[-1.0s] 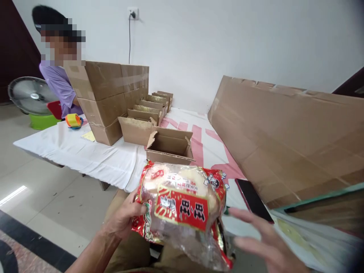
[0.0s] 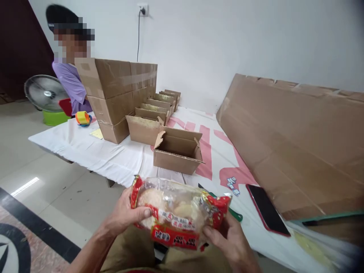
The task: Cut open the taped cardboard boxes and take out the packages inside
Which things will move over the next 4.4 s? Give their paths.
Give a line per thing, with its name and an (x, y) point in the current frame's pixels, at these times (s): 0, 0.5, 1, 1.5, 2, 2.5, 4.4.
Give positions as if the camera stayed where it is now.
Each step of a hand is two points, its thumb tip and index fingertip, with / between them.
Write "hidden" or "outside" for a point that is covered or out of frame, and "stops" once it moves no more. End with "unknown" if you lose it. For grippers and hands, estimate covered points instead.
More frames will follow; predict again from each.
red and clear rice cracker packet: (177, 214) (185, 201) (187, 203) (190, 203) (199, 195) (155, 178) (144, 136)
left hand: (149, 212)/(155, 190) (156, 200)/(161, 175) (159, 206)/(164, 175) (168, 197)/(172, 176) (178, 184)/(179, 167) (127, 175)/(135, 161) (144, 150)/(138, 134)
right hand: (206, 227)/(201, 206) (214, 201)/(207, 188) (210, 211)/(208, 190) (209, 208)/(203, 199) (227, 201)/(213, 182) (200, 188)/(192, 163) (233, 197)/(228, 191)

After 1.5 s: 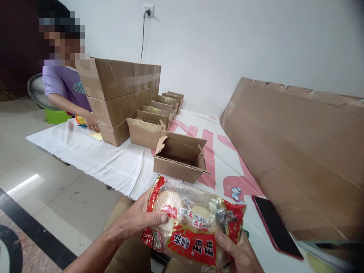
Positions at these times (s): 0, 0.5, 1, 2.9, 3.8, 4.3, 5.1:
opened small cardboard box: (180, 158) (180, 158) (180, 158) (180, 158) (194, 186) (192, 186) (191, 183)
red and clear rice cracker packet: (193, 224) (205, 216) (154, 193) (144, 141) (144, 136) stops
left hand: (169, 216)/(173, 187) (180, 202)/(181, 179) (123, 187)/(134, 169) (144, 155)/(138, 137) (166, 179)/(163, 167) (170, 176)/(166, 172) (165, 185)/(158, 168)
right hand: (214, 229)/(206, 215) (236, 225)/(218, 196) (205, 208)/(196, 175) (241, 216)/(235, 209) (214, 202)/(214, 188) (214, 194)/(212, 188) (214, 195)/(218, 184)

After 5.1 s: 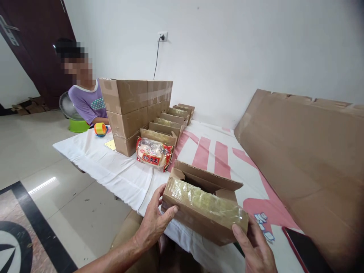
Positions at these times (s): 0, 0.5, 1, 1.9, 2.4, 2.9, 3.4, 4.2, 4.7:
opened small cardboard box: (205, 205) (155, 176) (141, 162) (146, 160) (148, 159) (145, 161) (147, 164) stops
tape-sealed small cardboard box: hidden hidden hidden hidden hidden hidden (97, 103) (97, 103) (105, 153)
left hand: (175, 205)/(168, 184) (136, 183)/(129, 169) (127, 166)/(124, 157) unknown
right hand: (233, 222)/(237, 208) (179, 188)/(183, 174) (156, 179)/(162, 167) (160, 195)/(165, 178) (161, 194)/(165, 177) (159, 197)/(160, 178) (161, 193)/(160, 181) (160, 190)/(158, 187) (114, 185)/(120, 168)

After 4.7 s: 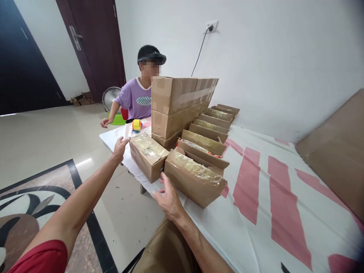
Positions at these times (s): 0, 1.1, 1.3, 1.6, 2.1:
tape-sealed small cardboard box: (148, 155) outside outside outside outside
left hand: (131, 139)/(128, 138) (185, 262)/(175, 227) (224, 263)/(209, 222) (233, 259)/(222, 219) (201, 212)/(203, 207)
right hand: (155, 192)/(160, 173) outside outside outside outside

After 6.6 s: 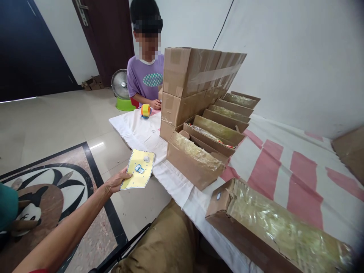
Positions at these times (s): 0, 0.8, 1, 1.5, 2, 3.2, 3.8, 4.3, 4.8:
yellow card with blue border: (138, 169) (151, 216) (161, 252) outside outside outside outside outside outside
left hand: (134, 177)/(137, 165) (139, 213)/(154, 202) (147, 238)/(164, 230) outside outside outside outside outside outside

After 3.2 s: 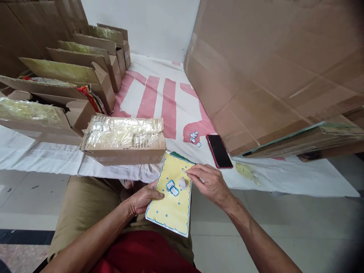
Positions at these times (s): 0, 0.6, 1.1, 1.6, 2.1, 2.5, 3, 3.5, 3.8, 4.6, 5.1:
small white sticker: (198, 144) (198, 144) (203, 139) (185, 177) (186, 173) (185, 170) hidden hidden hidden hidden hidden
small blue-edged sticker: hidden hidden (193, 140) (193, 140) (193, 140) (197, 137) (182, 170) (181, 166) stops
small blue-edged sticker: hidden hidden hidden hidden hidden hidden (196, 132) (196, 132) (196, 132) (197, 131) (181, 163)
right hand: (188, 172)/(182, 174) (205, 151)/(199, 149) (205, 143)/(201, 145) (187, 174)/(183, 177) (199, 141)/(191, 136) (200, 136)/(196, 138) (186, 166)/(182, 171) (188, 165)/(187, 170) (197, 148)/(194, 149) (199, 131)/(196, 134) (186, 170)/(178, 170)

